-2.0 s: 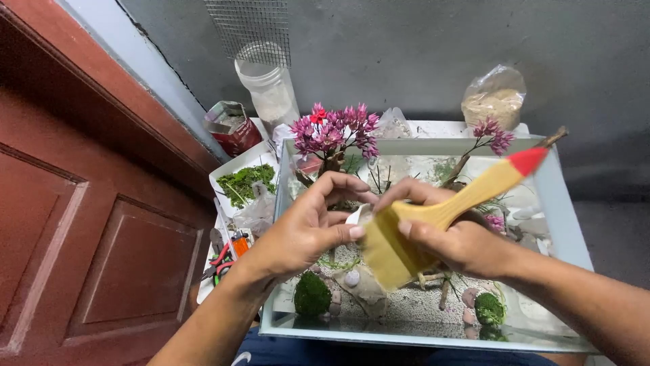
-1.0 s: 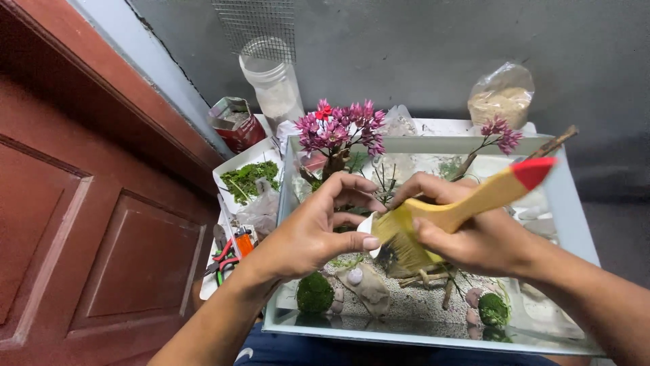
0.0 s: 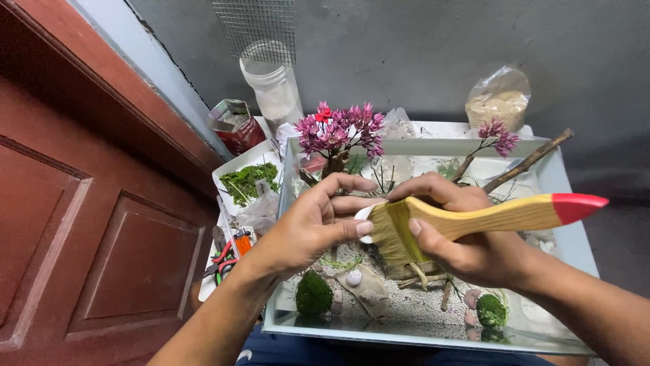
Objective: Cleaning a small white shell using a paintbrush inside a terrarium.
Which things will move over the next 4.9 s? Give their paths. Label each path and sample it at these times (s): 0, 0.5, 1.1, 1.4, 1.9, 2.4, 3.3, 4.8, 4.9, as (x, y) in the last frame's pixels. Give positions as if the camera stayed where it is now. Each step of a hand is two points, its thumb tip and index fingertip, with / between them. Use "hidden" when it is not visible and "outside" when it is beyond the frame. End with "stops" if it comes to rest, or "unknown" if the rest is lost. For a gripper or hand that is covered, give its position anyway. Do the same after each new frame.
wooden paintbrush with red tip: (469, 224) (471, 208) (468, 202) (472, 199) (480, 232) (466, 242) (475, 246) (485, 198) (485, 194)
small white shell: (365, 222) (370, 229) (370, 223) (372, 223) (371, 228) (368, 227) (371, 223) (375, 227) (376, 229)
left hand: (369, 228)/(374, 192) (369, 237)/(376, 198) (371, 242)/(377, 191) (371, 241)/(374, 185) (374, 244)/(376, 189) (375, 241)/(378, 191) (376, 243)/(378, 194) (369, 230)/(373, 193) (370, 236)/(375, 201)
right hand: (414, 223)/(394, 200) (421, 219)/(399, 206) (423, 214)/(403, 201) (430, 212)/(409, 200) (424, 230)/(404, 206) (404, 237)/(387, 210) (414, 246)/(390, 222) (440, 209)/(418, 197) (432, 200)/(416, 188)

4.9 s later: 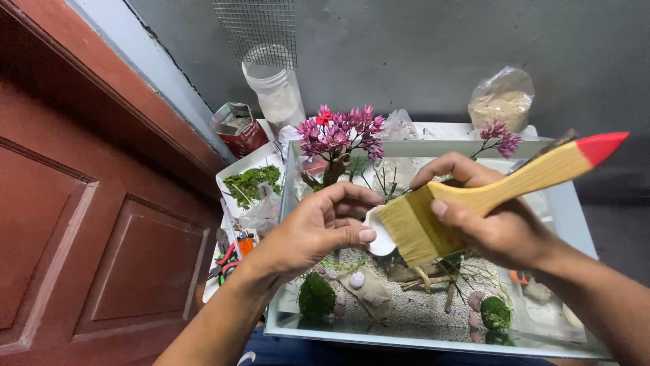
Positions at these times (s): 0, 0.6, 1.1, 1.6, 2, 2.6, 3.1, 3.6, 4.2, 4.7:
wooden paintbrush with red tip: (487, 196) (504, 207) (485, 205) (483, 232) (486, 225) (483, 209) (490, 195) (500, 188) (457, 242) (461, 213)
small white shell: (379, 232) (369, 224) (369, 230) (362, 218) (366, 229) (367, 229) (370, 236) (373, 240) (367, 238) (362, 236)
left hand: (372, 239)/(377, 204) (375, 237)/(384, 201) (386, 255)/(374, 218) (377, 232)/(368, 204) (384, 250)/(371, 221) (385, 251)/(371, 221) (388, 261)/(373, 227) (388, 265)/(380, 233) (368, 260)/(371, 173) (374, 257)/(372, 162)
right hand: (434, 203)/(418, 190) (448, 210)/(427, 187) (426, 208)/(417, 184) (435, 264)/(407, 247) (425, 234)/(409, 199) (421, 213)/(412, 181) (432, 200)/(422, 172) (437, 188)/(431, 159) (400, 243)/(383, 201) (412, 224)/(395, 194)

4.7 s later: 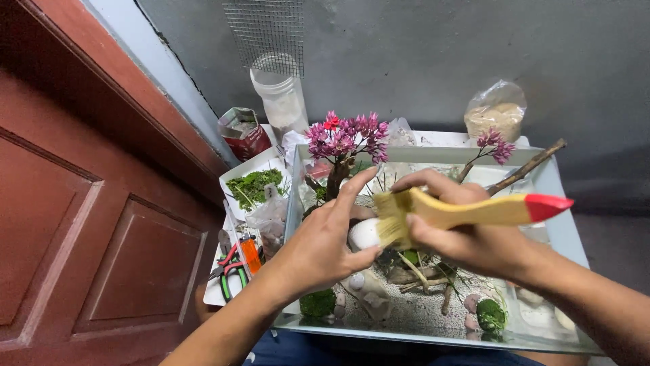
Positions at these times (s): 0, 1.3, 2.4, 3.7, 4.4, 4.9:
wooden paintbrush with red tip: (459, 213) (492, 213) (467, 207) (469, 210) (471, 211) (490, 201)
small white shell: (366, 235) (374, 245) (381, 248) (381, 240) stops
left hand: (377, 255)/(375, 165) (393, 280)/(375, 164) (396, 275)/(385, 175) (395, 260)/(387, 180) (396, 261)/(384, 177) (394, 266)/(385, 175)
right hand: (413, 223)/(397, 195) (438, 230)/(411, 210) (436, 223)/(407, 211) (428, 225)/(405, 213) (432, 221)/(407, 204) (439, 215)/(415, 198)

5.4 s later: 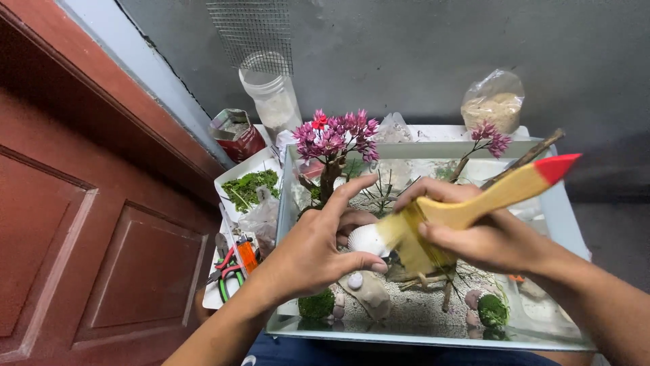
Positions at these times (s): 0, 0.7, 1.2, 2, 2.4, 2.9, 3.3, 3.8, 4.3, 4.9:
wooden paintbrush with red tip: (467, 211) (471, 206) (484, 200) (486, 211) (477, 214) (480, 216) (473, 215) (474, 216) (471, 205) (475, 203)
left hand: (386, 272)/(378, 175) (388, 268)/(378, 178) (386, 273)/(380, 184) (387, 264)/(381, 186) (390, 264)/(384, 202) (388, 252)/(382, 207) (389, 258)/(379, 206) (389, 252)/(378, 202) (388, 276)/(383, 203) (383, 272)/(383, 193)
right hand: (419, 225)/(399, 214) (425, 221)/(398, 210) (430, 216)/(407, 196) (439, 234)/(409, 215) (421, 230)/(397, 216) (429, 234)/(401, 218) (418, 230)/(397, 217) (427, 237)/(399, 219) (420, 218)/(399, 202) (427, 217)/(403, 200)

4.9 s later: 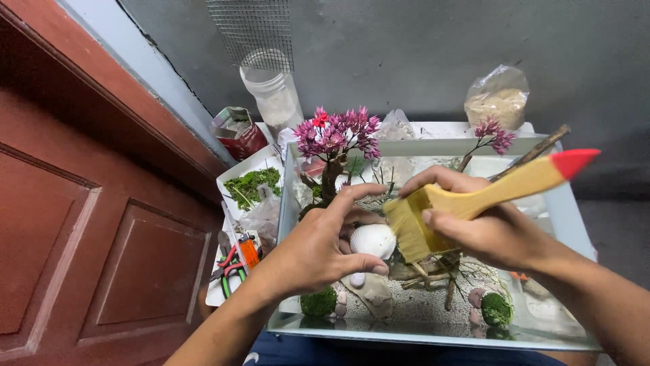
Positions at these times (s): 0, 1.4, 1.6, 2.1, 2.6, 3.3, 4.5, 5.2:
wooden paintbrush with red tip: (477, 201) (477, 232) (464, 232) (468, 228) (482, 220) (492, 225) (495, 218) (494, 217)
small white shell: (373, 241) (360, 241) (361, 242) (374, 257) (380, 262) (377, 258) (378, 243) (372, 243)
left hand: (384, 271)/(384, 191) (372, 266)/(394, 193) (374, 266)/(395, 194) (389, 292)/(395, 195) (387, 294)/(395, 195) (390, 286)/(398, 202) (374, 264)/(387, 176) (371, 264)/(388, 175)
right hand: (428, 215)/(404, 198) (422, 248)/(390, 225) (412, 247)/(387, 230) (416, 247)/(393, 236) (423, 233)/(399, 213) (435, 241)/(402, 222) (431, 223)/(407, 202) (432, 226)/(405, 206)

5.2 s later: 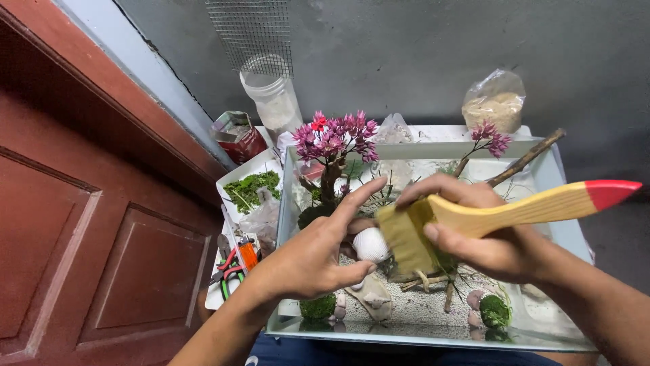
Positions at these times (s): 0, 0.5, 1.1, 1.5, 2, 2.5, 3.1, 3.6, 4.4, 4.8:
wooden paintbrush with red tip: (490, 219) (478, 227) (474, 234) (486, 226) (472, 243) (478, 228) (492, 215) (484, 213) (503, 198) (501, 219)
small white shell: (371, 245) (368, 241) (367, 242) (375, 240) (365, 240) (372, 250) (372, 237) (367, 228) (379, 238) (369, 249)
left hand: (369, 266)/(385, 178) (367, 259)/(385, 178) (368, 261)/(387, 181) (367, 261)/(389, 182) (369, 260)/(387, 183) (381, 279)/(381, 183) (384, 265)/(372, 217) (376, 253)/(370, 198) (383, 254)/(391, 221) (382, 265)/(381, 228)
right hand: (429, 228)/(402, 208) (421, 234)/(394, 216) (419, 240)/(392, 220) (425, 228)/(405, 202) (414, 253)/(386, 232) (421, 244)/(394, 225) (433, 229)/(405, 211) (430, 232)/(402, 218) (441, 210)/(416, 189) (438, 236)/(407, 209)

